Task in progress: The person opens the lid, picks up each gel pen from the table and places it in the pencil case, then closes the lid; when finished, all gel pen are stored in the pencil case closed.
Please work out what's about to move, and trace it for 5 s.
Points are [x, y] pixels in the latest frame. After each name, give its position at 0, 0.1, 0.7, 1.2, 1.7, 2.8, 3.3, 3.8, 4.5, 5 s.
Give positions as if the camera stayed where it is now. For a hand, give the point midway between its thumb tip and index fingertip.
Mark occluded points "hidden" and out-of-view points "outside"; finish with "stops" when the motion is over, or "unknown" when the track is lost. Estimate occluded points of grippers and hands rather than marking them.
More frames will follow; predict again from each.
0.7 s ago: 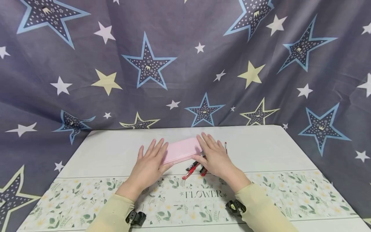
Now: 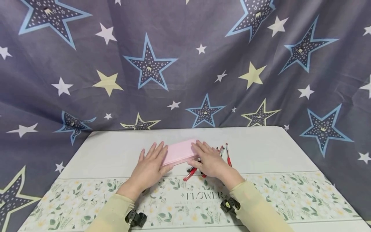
right hand: [187, 152] [187, 153] [187, 156] [188, 159] [190, 165] [185, 154] [178, 155] [177, 155] [179, 155] [180, 154]

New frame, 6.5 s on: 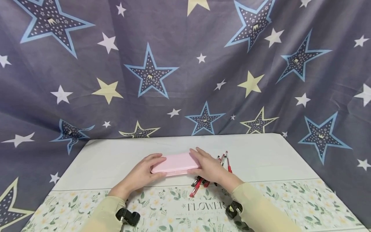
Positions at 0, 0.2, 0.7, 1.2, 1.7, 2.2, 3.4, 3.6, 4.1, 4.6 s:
left hand: [162, 165] [162, 164] [159, 160] [154, 155] [146, 150] [146, 147] [149, 151] stops
right hand: [186, 160] [186, 159] [185, 161] [190, 160] [191, 160] [190, 162] [213, 148] [219, 146] [226, 150] [225, 154]

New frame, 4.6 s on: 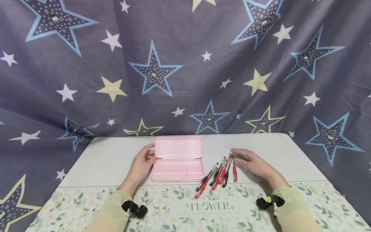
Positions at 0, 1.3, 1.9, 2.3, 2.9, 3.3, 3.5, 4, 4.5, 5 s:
red gel pen: [234, 168] [238, 171] [241, 173] [243, 171] [243, 165] [225, 150] [218, 151] [199, 151] [184, 159] [175, 165]
right hand: [229, 154] [241, 164] [247, 168] [251, 164] [251, 154] [238, 148] [231, 148] [213, 150] [196, 157] [186, 161]

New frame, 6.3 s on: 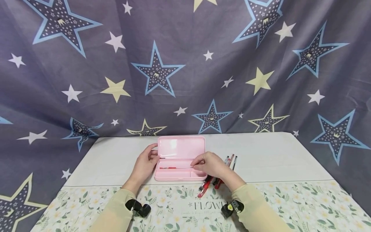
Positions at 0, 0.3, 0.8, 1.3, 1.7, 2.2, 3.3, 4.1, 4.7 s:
black gel pen: [234, 166] [234, 166] [234, 166] [234, 166] [234, 166] [234, 166] [233, 176] [233, 179] [233, 181]
right hand: [189, 166] [190, 162] [200, 155] [211, 152] [222, 150] [230, 154] [230, 163] [232, 168] [235, 171]

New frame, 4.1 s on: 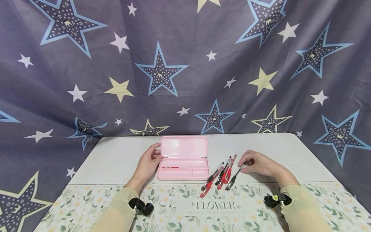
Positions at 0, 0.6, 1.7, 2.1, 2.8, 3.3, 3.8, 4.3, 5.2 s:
black gel pen: [235, 177] [235, 178] [233, 169] [226, 166] [204, 159] [191, 157] [181, 159] [178, 161] [178, 166]
right hand: [235, 168] [237, 171] [240, 160] [234, 158] [217, 154] [202, 154] [191, 157] [188, 159] [189, 163]

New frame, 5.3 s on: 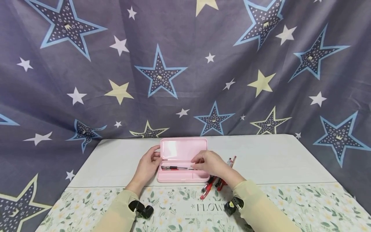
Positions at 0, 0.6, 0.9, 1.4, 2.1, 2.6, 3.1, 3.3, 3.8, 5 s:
right hand: [189, 164] [196, 159] [205, 155] [214, 154] [229, 152] [229, 157] [229, 159] [229, 161] [232, 163] [240, 163]

